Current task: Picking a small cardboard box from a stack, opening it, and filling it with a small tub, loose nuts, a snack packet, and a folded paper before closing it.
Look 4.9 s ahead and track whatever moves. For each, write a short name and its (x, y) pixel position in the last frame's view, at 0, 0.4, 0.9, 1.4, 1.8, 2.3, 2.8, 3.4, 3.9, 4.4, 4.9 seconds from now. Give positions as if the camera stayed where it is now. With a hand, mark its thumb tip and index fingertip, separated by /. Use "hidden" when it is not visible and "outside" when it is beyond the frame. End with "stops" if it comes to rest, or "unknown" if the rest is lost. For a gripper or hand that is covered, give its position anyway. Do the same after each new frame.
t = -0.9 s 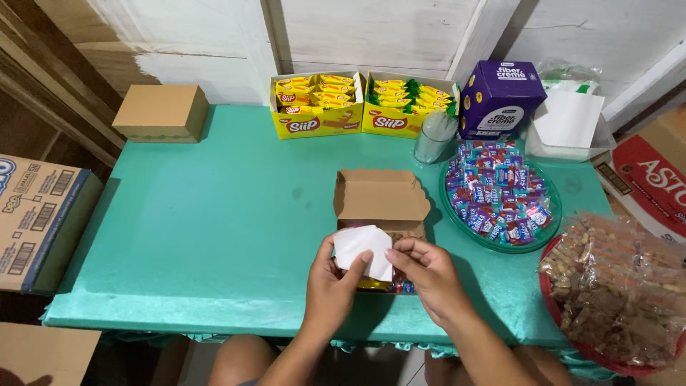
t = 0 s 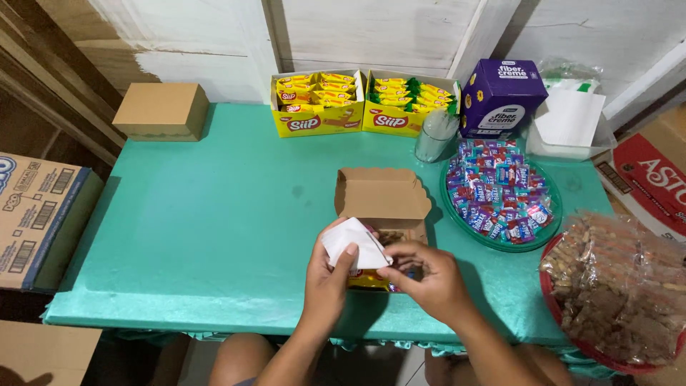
folded white paper: (355, 244) (356, 246) (356, 239) (374, 248) (387, 246) (420, 231) (403, 255) stops
small brown cardboard box with scalloped lid: (383, 223) (383, 223) (383, 223) (383, 223) (383, 223) (383, 223) (383, 223) (383, 223) (383, 223) (389, 217) (394, 250)
left hand: (352, 246)/(347, 220) (352, 245)/(353, 228) (364, 250)/(360, 242) (375, 259)/(379, 251) (379, 257)/(384, 258) (347, 231)/(352, 218) (348, 232)/(349, 221) (351, 233)/(349, 221) (329, 178)/(325, 187) (338, 200)/(335, 178) (331, 251)/(346, 225)
right hand: (382, 273)/(383, 256) (381, 270)/(385, 269) (377, 261)/(377, 253) (392, 247)/(393, 243) (396, 250)/(394, 242) (431, 241)/(440, 215) (410, 261)/(408, 244) (409, 262)/(413, 263) (429, 188)/(438, 190) (430, 199)/(439, 186) (434, 252)/(436, 227)

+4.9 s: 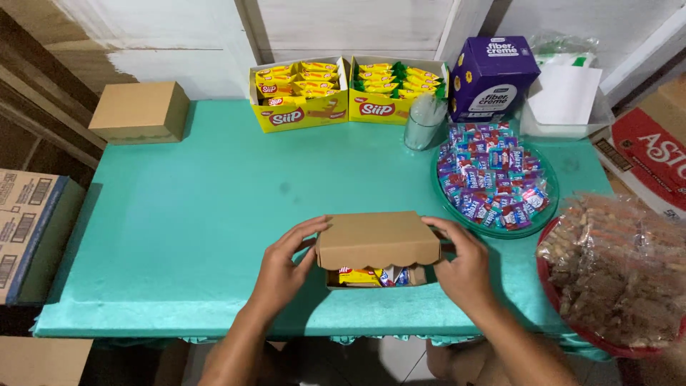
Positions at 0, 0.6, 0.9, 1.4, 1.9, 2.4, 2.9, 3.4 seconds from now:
small brown cardboard box with scalloped lid: (377, 247) (375, 252) (371, 252) (375, 252) (373, 252) (374, 250) (374, 241) (361, 225)
left hand: (316, 249)/(329, 222) (335, 301)/(328, 270) (325, 292)/(327, 286) (333, 272)/(325, 270) (334, 277)/(326, 263) (328, 280)/(328, 259) (323, 267)/(324, 249) (310, 259)/(309, 241)
right hand: (424, 244)/(424, 219) (414, 295)/(430, 267) (418, 290)/(418, 278) (425, 267)/(430, 253) (417, 272)/(422, 259) (417, 270)/(424, 246) (421, 262)/(414, 243) (406, 248)/(403, 223)

